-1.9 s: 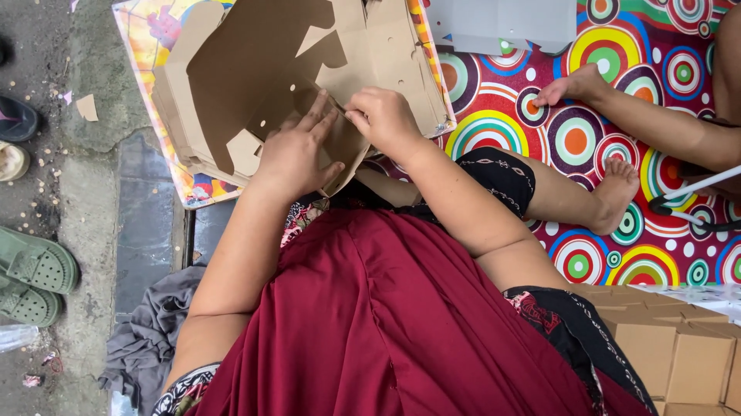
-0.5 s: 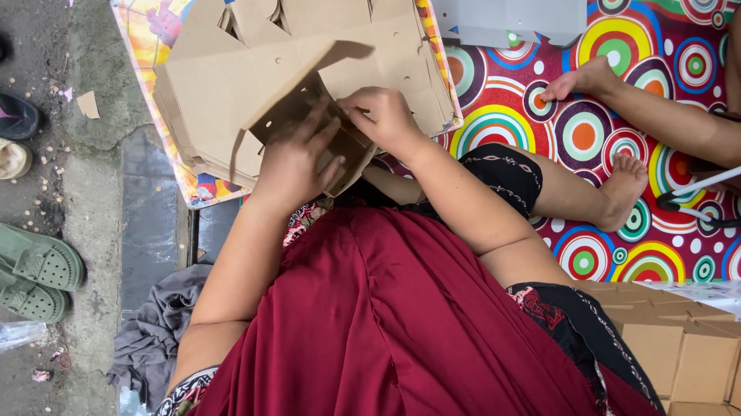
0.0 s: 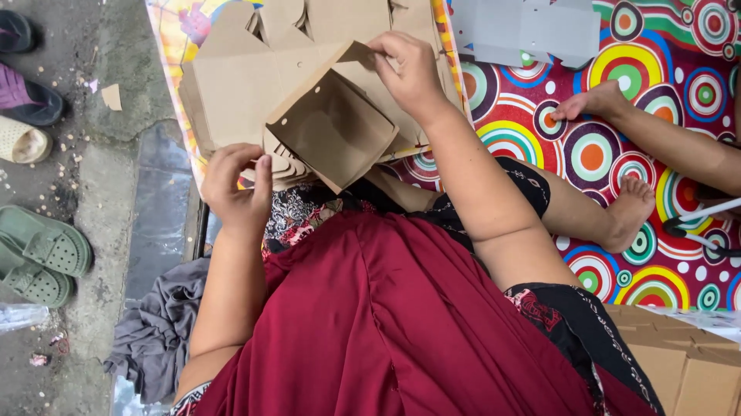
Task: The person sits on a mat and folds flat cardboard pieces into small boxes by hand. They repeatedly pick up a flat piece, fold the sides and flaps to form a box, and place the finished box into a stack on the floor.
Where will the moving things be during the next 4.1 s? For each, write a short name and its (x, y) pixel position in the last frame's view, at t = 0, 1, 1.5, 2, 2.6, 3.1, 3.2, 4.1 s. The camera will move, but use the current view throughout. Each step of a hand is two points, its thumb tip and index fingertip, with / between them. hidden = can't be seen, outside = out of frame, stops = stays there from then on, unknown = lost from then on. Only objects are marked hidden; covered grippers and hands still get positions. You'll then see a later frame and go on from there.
brown cardboard box: (333, 121) (324, 137) (328, 136) (328, 137) (325, 133) (325, 131) (325, 130) (374, 153)
left hand: (261, 154)/(260, 153) (306, 176)/(290, 149) (331, 183)/(305, 159) (344, 189)/(313, 171) (331, 182)/(316, 170) (335, 184)/(320, 171) (334, 182)/(320, 170) (363, 229)/(346, 210)
right hand: (372, 52)/(362, 55) (359, 133)/(351, 91) (375, 148)/(362, 99) (373, 150)/(362, 103) (372, 148)/(362, 105) (376, 157)/(366, 128) (376, 150)/(365, 130) (457, 181)/(452, 118)

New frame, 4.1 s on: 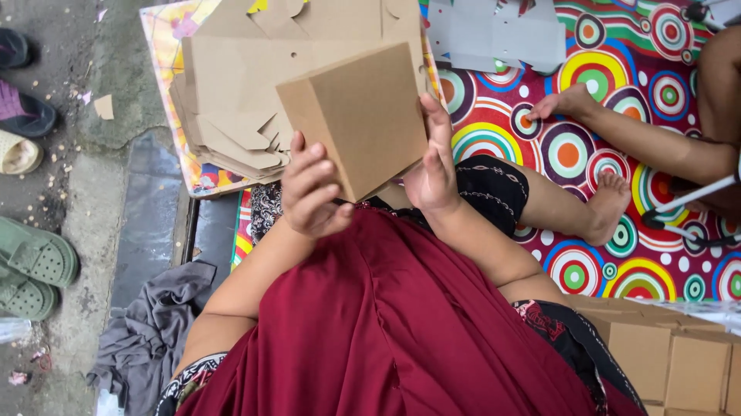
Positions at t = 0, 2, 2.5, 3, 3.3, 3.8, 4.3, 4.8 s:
brown cardboard box: (354, 119) hidden outside (732, 382) stops
brown cardboard box: (272, 64) (272, 64) (272, 64) (272, 64) (272, 64) (304, 92) (323, 80) (316, 101)
left hand: (350, 205)/(334, 186) (399, 185)/(403, 177) (397, 185)/(402, 177) (400, 193)/(406, 179) (402, 177)/(401, 150) (345, 162)/(340, 118) (346, 128)/(347, 127) (360, 119)/(359, 129)

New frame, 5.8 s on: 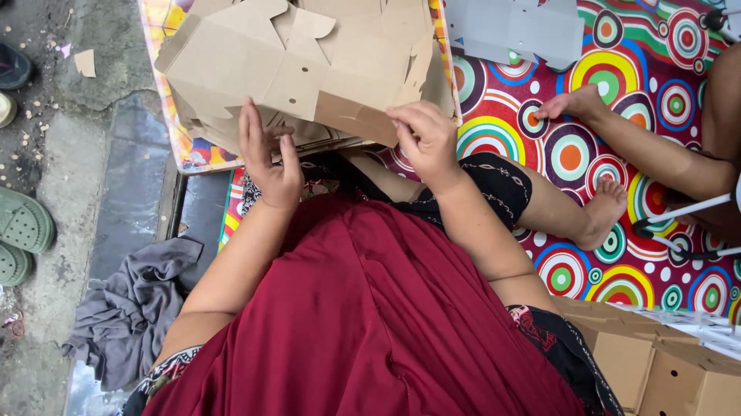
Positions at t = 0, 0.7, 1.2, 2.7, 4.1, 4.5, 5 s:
brown cardboard box: (303, 69) (330, 61) (350, 60) (343, 83) (328, 85) (325, 85) (333, 99)
left hand: (281, 137)/(250, 109) (333, 131)/(339, 118) (347, 144)/(345, 128) (375, 146)/(357, 88) (368, 158)/(367, 100) (367, 162)/(364, 95) (366, 156)/(365, 93)
right hand: (396, 117)/(385, 112) (361, 136)/(353, 137) (375, 24)/(370, 16) (436, 124)/(439, 121) (391, 55)/(398, 26) (371, 64)/(369, 44) (375, 82)/(365, 85)

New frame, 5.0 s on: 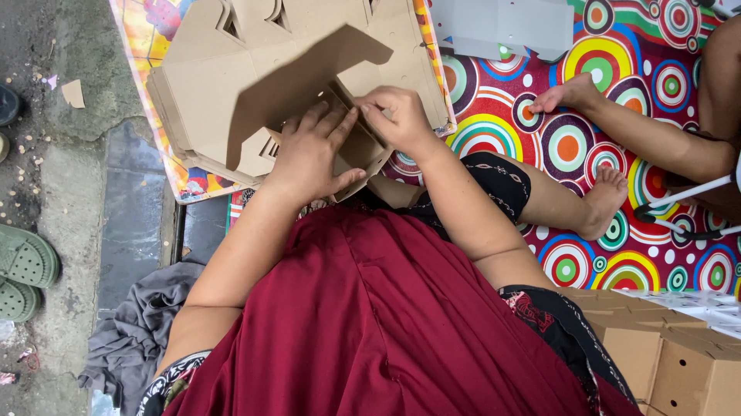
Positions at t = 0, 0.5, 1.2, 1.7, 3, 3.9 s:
brown cardboard box: (322, 116) (317, 114) (317, 135) stops
left hand: (360, 174)/(353, 111) (214, 145)/(170, 125) (279, 155)/(244, 102) (286, 163)/(262, 119) (321, 195)/(298, 164) (311, 184)/(302, 161)
right hand: (362, 101)/(353, 104) (379, 44)/outside (368, 105)/(353, 50) (369, 123)/(342, 80) (363, 159)/(357, 105) (372, 164)/(354, 145)

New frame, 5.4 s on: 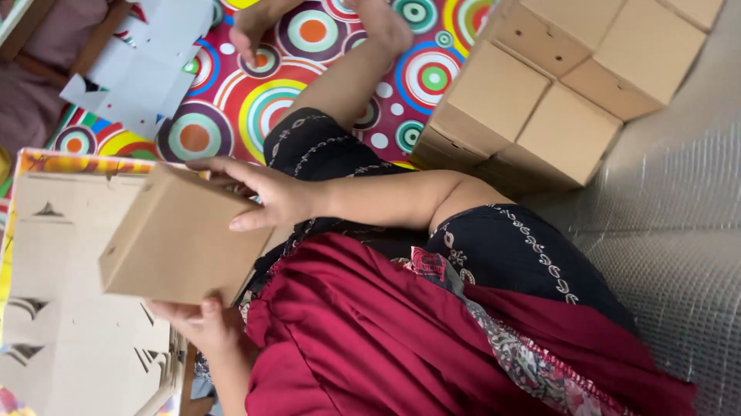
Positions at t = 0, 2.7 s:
left hand: (208, 304)/(145, 280) (234, 265)/(226, 252)
right hand: (230, 227)/(193, 164) outside

